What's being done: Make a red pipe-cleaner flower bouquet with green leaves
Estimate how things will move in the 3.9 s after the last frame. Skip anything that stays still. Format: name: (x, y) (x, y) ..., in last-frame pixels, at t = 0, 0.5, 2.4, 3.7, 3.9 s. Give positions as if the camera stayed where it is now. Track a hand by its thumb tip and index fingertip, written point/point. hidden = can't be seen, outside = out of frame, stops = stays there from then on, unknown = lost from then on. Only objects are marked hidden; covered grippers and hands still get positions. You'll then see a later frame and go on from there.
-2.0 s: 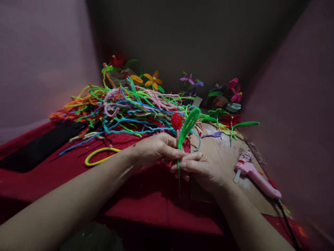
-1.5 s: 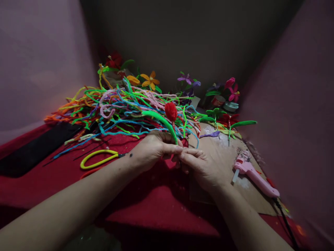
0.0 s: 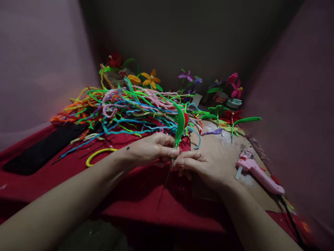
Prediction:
red pipe-cleaner tulip with green leaf: (180, 136) (176, 140) (178, 146) stops
scissors with yellow and red handles: (102, 155) (102, 155) (132, 205) (128, 153) (128, 148)
left hand: (184, 154)/(178, 158) (176, 158)/(178, 159) (144, 209)/(142, 211) unknown
right hand: (178, 161)/(173, 170) (175, 166)/(172, 173) (170, 163)/(167, 168) (177, 160)/(173, 165) (176, 159)/(171, 162)

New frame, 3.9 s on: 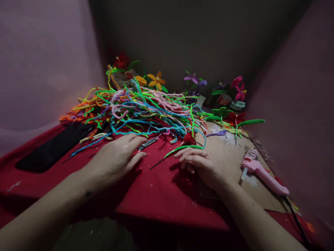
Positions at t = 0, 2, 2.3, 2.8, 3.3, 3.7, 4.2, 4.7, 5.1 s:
red pipe-cleaner tulip with green leaf: (183, 147) (183, 147) (183, 147) (180, 154) (195, 122) (187, 127) (189, 130) (195, 129) (202, 132)
scissors with yellow and red handles: (141, 147) (124, 150) stops
yellow tape roll with white core: hidden (216, 163) (216, 169) (218, 171) (224, 169) (229, 168) stops
right hand: (185, 159)/(181, 162) (211, 171)/(213, 151) (210, 171)/(208, 159) (221, 168)/(214, 167) (191, 157)/(182, 147) (185, 152)/(182, 149) (184, 154)/(179, 157) (187, 144)/(184, 148) (195, 143)/(191, 144)

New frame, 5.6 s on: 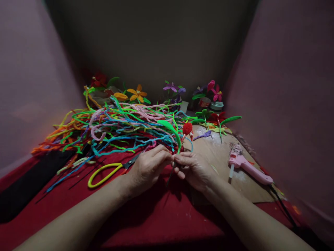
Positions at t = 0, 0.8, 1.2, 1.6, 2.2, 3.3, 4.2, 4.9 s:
red pipe-cleaner tulip with green leaf: (182, 143) (187, 144) (186, 144) (187, 144) (187, 143) (185, 174) (205, 145) (194, 139)
left hand: (170, 162)/(175, 164) (167, 153)/(165, 153) (171, 164)/(175, 164) (173, 163)/(170, 170) (170, 164)/(172, 165) (172, 162)/(165, 171) (170, 156)/(168, 154) (178, 168)/(177, 171)

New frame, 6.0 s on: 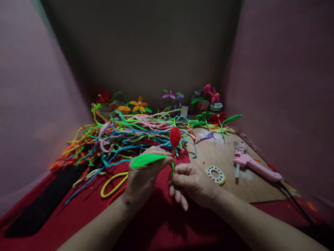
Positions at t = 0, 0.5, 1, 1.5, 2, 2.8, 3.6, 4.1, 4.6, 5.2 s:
red pipe-cleaner tulip with green leaf: (174, 157) (172, 157) (178, 151) (182, 140) (184, 144) (189, 146) (189, 149) (187, 144) (187, 148) (184, 146)
left hand: (172, 159)/(171, 158) (163, 158)/(165, 154) (119, 140)/(135, 140) (178, 167)/(179, 170) (176, 167)/(174, 175) (172, 167)/(172, 174) (172, 168)/(170, 176) (173, 167)/(168, 173) (174, 170)/(168, 176) (173, 167)/(169, 173)
right hand: (171, 178)/(171, 185) (170, 179)/(169, 185) (173, 169)/(173, 174) (176, 153)/(181, 161) (183, 150)/(184, 160) (202, 139)/(202, 119) (205, 135)/(202, 128) (200, 128)/(196, 119) (203, 126)/(201, 125) (216, 118)/(209, 120)

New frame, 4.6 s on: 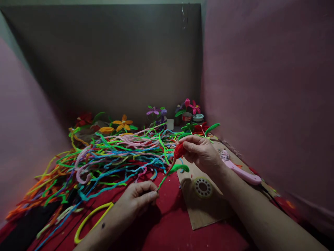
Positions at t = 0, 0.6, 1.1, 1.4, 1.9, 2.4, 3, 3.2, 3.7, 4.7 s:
red pipe-cleaner tulip with green leaf: (171, 167) (169, 163) (156, 156) (165, 156) (163, 157) (164, 156) (165, 155) (164, 156) (165, 157) (150, 163)
left hand: (161, 193)/(155, 201) (159, 189)/(156, 197) (155, 182)/(154, 190) (162, 188)/(161, 194) (164, 194)/(160, 202) (162, 192)/(161, 198) (161, 189)/(161, 198) (162, 190)/(160, 198) (162, 191)/(159, 200) (160, 176)/(159, 180)
right hand: (183, 143)/(181, 142) (194, 133)/(188, 135) (158, 180)/(153, 184) (159, 177)/(159, 187) (160, 178)/(165, 187) (158, 183)/(160, 189) (160, 182)/(160, 180) (160, 177)/(162, 182) (161, 174)/(163, 182) (179, 169)/(175, 169)

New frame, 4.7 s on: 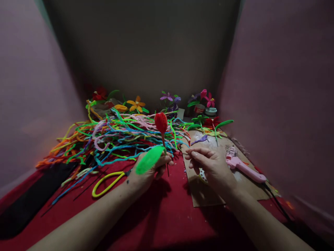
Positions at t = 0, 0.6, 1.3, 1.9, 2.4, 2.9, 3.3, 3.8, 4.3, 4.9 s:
red pipe-cleaner tulip with green leaf: (163, 142) (176, 151) (175, 152) (174, 151) (163, 145) (166, 145) (162, 144) (152, 135) (154, 137) (162, 135)
green pipe-cleaner flower with leaf: (200, 122) (200, 122) (200, 122) (200, 122) (200, 122) (205, 114) (211, 106) (186, 118) (179, 132) (174, 139)
left hand: (171, 156)/(169, 159) (174, 168)/(173, 174) (174, 170)/(171, 176) (173, 168)/(171, 174) (169, 158)/(169, 160) (169, 159)/(170, 163) (169, 158)/(173, 160) (162, 150)/(166, 150) (166, 154)/(167, 152) (168, 155)/(164, 161)
right hand: (190, 152)/(186, 152) (177, 163)/(172, 157) (179, 162)/(174, 153) (180, 164)/(171, 155) (212, 130)/(207, 129) unknown

